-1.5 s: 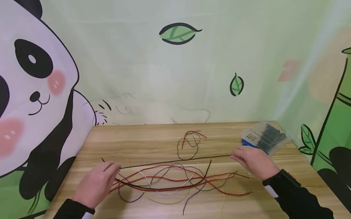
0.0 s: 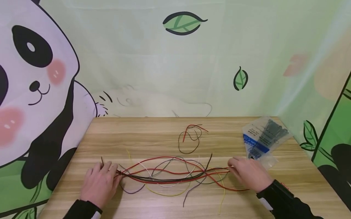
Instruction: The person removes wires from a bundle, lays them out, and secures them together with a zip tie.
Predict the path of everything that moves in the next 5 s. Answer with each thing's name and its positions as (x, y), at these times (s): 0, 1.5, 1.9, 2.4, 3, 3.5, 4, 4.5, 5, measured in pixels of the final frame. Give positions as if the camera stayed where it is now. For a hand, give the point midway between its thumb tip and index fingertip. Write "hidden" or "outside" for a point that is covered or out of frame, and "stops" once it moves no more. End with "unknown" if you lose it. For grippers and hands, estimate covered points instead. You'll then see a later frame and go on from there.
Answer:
thin dark wire: (189, 144) (185, 139) (181, 144) (183, 156) (175, 172) (172, 172) (172, 175) hidden hidden
short red wire: (192, 125) (192, 125) (192, 125) (192, 125) (192, 125) (192, 125) (192, 125) (187, 129) (177, 126)
left hand: (124, 166) (169, 143) (174, 137) (148, 161) (117, 170) (106, 165) (113, 170) (122, 170) (145, 161)
right hand: (221, 163) (186, 140) (191, 140) (211, 147) (226, 166) (229, 167) (228, 165) (185, 136) (177, 134)

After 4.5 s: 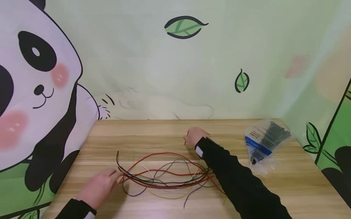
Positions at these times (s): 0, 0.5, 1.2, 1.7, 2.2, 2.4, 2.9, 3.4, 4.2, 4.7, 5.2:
short red wire: (189, 131) (178, 128) (183, 175) (179, 180) (174, 182) (172, 178) (173, 183) hidden hidden hidden hidden
plastic bag of zip ties: (266, 142) (266, 142) (266, 142) (266, 142) (266, 142) (266, 142) (266, 142) (266, 142) (267, 139) (267, 135) (265, 136)
left hand: (124, 172) (147, 164) (174, 175) (166, 182) (156, 178) (149, 176) (150, 176) (153, 196) stops
right hand: (186, 138) (179, 136) (184, 172) (188, 175) (189, 178) (191, 175) (192, 171) (244, 161) (246, 158) (241, 150) (238, 147)

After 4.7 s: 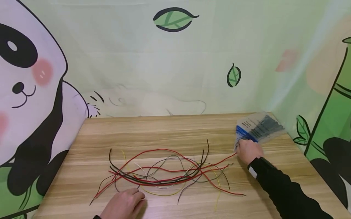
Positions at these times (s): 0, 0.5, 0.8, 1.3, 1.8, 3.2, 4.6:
black zip tie: hidden hidden hidden (241, 126) (209, 139) (164, 151) (185, 113)
left hand: (146, 194) (145, 194) (145, 194) (145, 193) (154, 181) (168, 162) (161, 179)
right hand: (233, 145) (230, 143) (230, 136) (240, 119) (228, 123) (161, 193) (181, 113)

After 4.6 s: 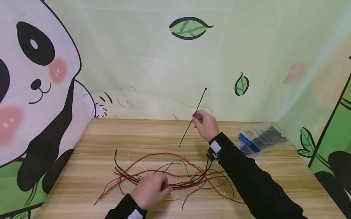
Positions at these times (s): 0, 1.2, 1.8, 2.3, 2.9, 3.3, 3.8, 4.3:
black zip tie: (193, 118) (165, 139) (162, 155) (160, 169) (159, 171) (159, 172) (159, 172) (156, 175)
left hand: (168, 183) (164, 193) (162, 186) (162, 176) (163, 143) (163, 145) (163, 149) (163, 151)
right hand: (189, 118) (164, 134) (161, 150) (160, 156) (162, 156) (159, 190) (157, 200) (158, 198)

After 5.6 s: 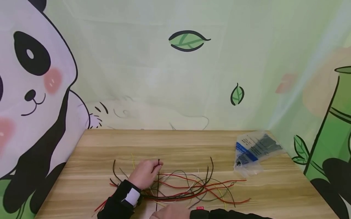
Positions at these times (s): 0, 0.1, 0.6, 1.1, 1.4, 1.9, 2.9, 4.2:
bundle of colored wires: (170, 190) (170, 190) (167, 194) (166, 196) (166, 197) (165, 195) (166, 194) (164, 187)
black zip tie: (158, 187) (158, 187) (159, 181) (158, 180) (158, 181) (158, 177) (156, 169) (150, 154)
left hand: (162, 161) (162, 161) (162, 164) (163, 165) (162, 168) (158, 166) unknown
right hand: (153, 212) (154, 206) (157, 173) (157, 174) (159, 170) (160, 165) (156, 171) (152, 180)

